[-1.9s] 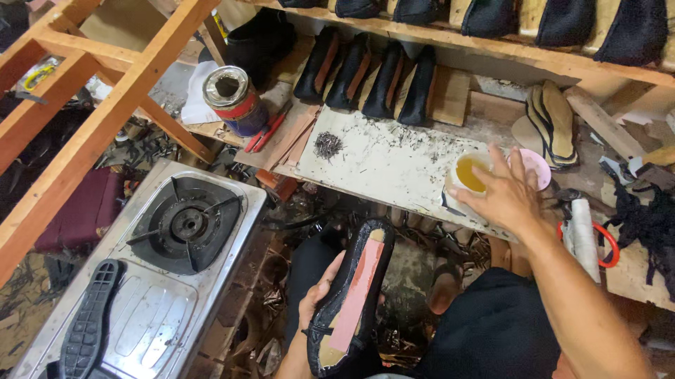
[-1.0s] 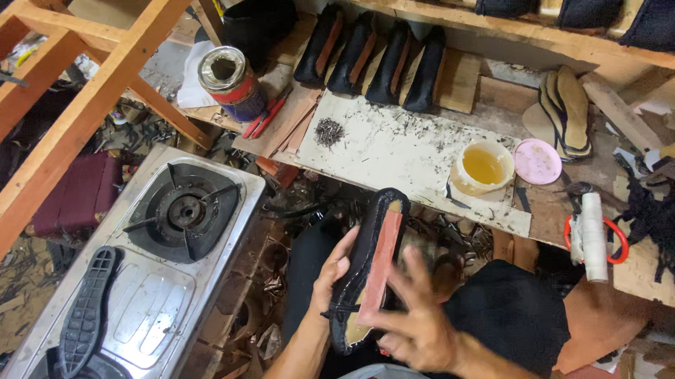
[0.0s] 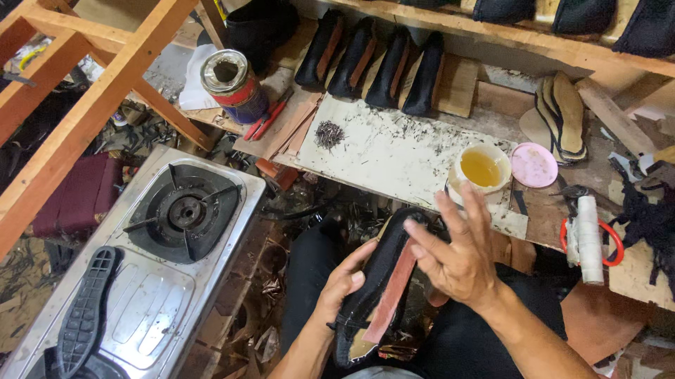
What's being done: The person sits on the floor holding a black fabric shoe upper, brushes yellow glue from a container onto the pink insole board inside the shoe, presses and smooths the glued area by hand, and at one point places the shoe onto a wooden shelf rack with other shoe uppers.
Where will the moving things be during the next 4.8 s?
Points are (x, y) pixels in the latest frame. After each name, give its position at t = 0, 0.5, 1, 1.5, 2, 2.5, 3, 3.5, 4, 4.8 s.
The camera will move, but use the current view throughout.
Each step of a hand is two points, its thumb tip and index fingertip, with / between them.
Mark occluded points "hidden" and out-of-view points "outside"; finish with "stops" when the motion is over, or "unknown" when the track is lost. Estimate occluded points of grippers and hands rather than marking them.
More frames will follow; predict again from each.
black shoe upper on a wooden last with pink insole strip: (380, 286) (364, 279) (372, 255) (373, 249) (374, 256) (374, 260) (369, 264) (359, 276) (378, 262) (360, 265)
left hand: (358, 273)/(377, 245) (340, 266)/(357, 238) (346, 248)/(364, 220) (353, 243)/(362, 215) (356, 248)/(364, 221) (356, 251)/(365, 225) (343, 253)/(362, 227) (330, 265)/(354, 232) (347, 254)/(369, 223) (338, 241)/(368, 227)
right hand: (415, 249)/(408, 230) (463, 185)/(479, 171) (372, 319)/(359, 291) (380, 314)/(367, 290) (371, 310)/(361, 294) (382, 315)/(372, 297) (396, 299)/(382, 277) (463, 185)/(481, 171) (420, 260)/(396, 246) (401, 292)/(386, 246)

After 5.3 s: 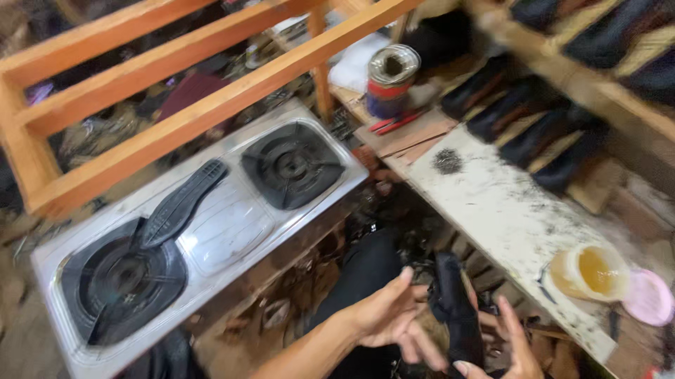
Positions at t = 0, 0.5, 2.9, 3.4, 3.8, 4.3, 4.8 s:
black shoe upper on a wooden last with pink insole strip: (456, 311) (521, 299) outside outside outside hidden hidden
black shoe upper on a wooden last with pink insole strip: hidden hidden outside outside outside (405, 313) (408, 335)
left hand: (403, 269)/(438, 296) (451, 340)/(467, 313) outside outside outside (406, 301)/(425, 287) (412, 301)/(425, 279)
right hand: (462, 359)/(499, 296) (505, 341)/(564, 292) unknown

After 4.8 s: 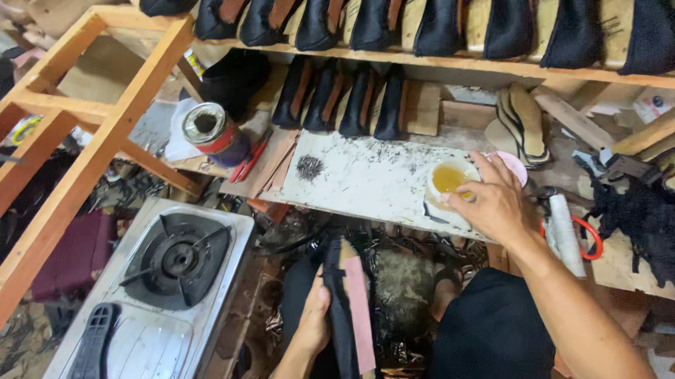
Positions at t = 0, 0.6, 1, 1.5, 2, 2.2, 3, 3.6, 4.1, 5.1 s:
black shoe upper on a wooden last with pink insole strip: (349, 311) (371, 312) (383, 315) (381, 322) (377, 315) (379, 316) (349, 301) (366, 310) (376, 310) (355, 306)
left hand: (322, 285)/(337, 256) (351, 304)/(361, 258) (367, 309)/(378, 259) (371, 318)/(380, 264) (368, 304)/(374, 257) (371, 312)/(376, 261) (321, 268)/(351, 268) (348, 294)/(348, 259) (363, 296)/(366, 257) (328, 297)/(343, 274)
right hand: (440, 203)/(454, 187) (438, 224)/(429, 226) (400, 278)/(390, 246) (409, 279)/(397, 257) (390, 307)/(379, 291) (402, 284)/(391, 266) (416, 227)/(418, 211) (419, 240)/(416, 239) (392, 283)/(379, 259) (442, 202)/(451, 206)

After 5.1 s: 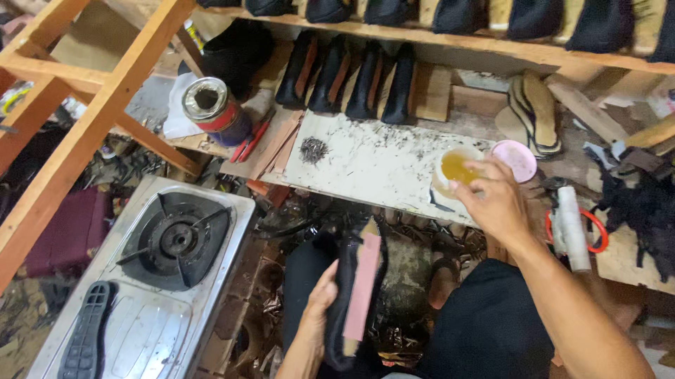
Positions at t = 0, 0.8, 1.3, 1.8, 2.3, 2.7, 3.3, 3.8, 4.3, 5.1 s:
black shoe upper on a wooden last with pink insole strip: (356, 293) (378, 299) (378, 301) (378, 298) (375, 299) (367, 286) (376, 273) (376, 278) (382, 290) (382, 288)
left hand: (330, 283)/(346, 261) (360, 294)/(372, 261) (364, 297)/(374, 262) (362, 293)/(375, 261) (361, 285)/(371, 258) (346, 285)/(356, 256) (358, 286)/(360, 247) (362, 291)/(364, 250) (367, 305)/(373, 259) (365, 295)/(371, 255)
right hand: (450, 191)/(459, 196) (402, 282)/(388, 263) (403, 280)/(389, 267) (402, 289)/(389, 276) (397, 298)/(389, 281) (439, 191)/(451, 168) (401, 301)/(390, 276) (392, 306)/(380, 287) (402, 272)/(393, 254) (397, 296)/(385, 278)

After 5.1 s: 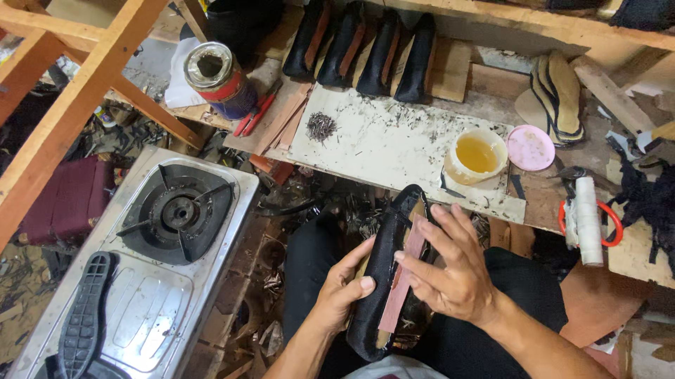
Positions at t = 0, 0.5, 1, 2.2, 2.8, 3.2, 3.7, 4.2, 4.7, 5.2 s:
black shoe upper on a wooden last with pink insole strip: (388, 274) (384, 262) (368, 257) (380, 244) (371, 251) (369, 247) (390, 243) (391, 254) (387, 254) (353, 230)
left hand: (371, 280)/(378, 239) (368, 271)/(371, 231) (349, 264)/(350, 227) (363, 259)/(359, 217) (348, 254)/(355, 221) (348, 251)/(356, 218) (368, 246)/(376, 214) (374, 249)/(387, 224) (368, 246)/(388, 222) (326, 249)/(335, 216)
right hand: (405, 283)/(394, 264) (395, 309)/(386, 288) (451, 174)/(469, 149) (394, 317)/(378, 293) (444, 192)/(453, 172) (467, 161)/(473, 163) (392, 310)/(378, 285) (392, 321)/(377, 301) (397, 336)/(380, 318) (387, 323)/(429, 249)

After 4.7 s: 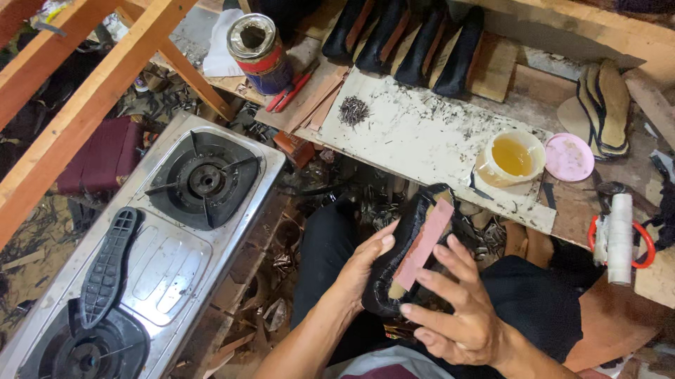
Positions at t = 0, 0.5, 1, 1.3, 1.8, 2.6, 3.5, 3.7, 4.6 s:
black shoe upper on a wooden last with pink insole strip: (409, 249) (379, 221) (371, 273) (377, 260) (404, 265) (393, 257) (409, 266) (408, 267) (400, 265)
left hand: (392, 239)/(413, 218) (351, 236)/(362, 205) (352, 237)/(402, 253) (355, 238)/(383, 216) (386, 247)/(407, 218) (375, 239)/(386, 209) (395, 260)/(404, 221) (394, 257)/(403, 223) (383, 252)/(393, 221)
right hand: (413, 331)/(398, 311) (401, 317)/(455, 250) (473, 207)/(484, 176) (487, 181)/(505, 165) (458, 229)/(455, 201) (482, 169)/(505, 149) (447, 227)/(449, 198) (444, 226)/(445, 201) (500, 177)/(501, 182)

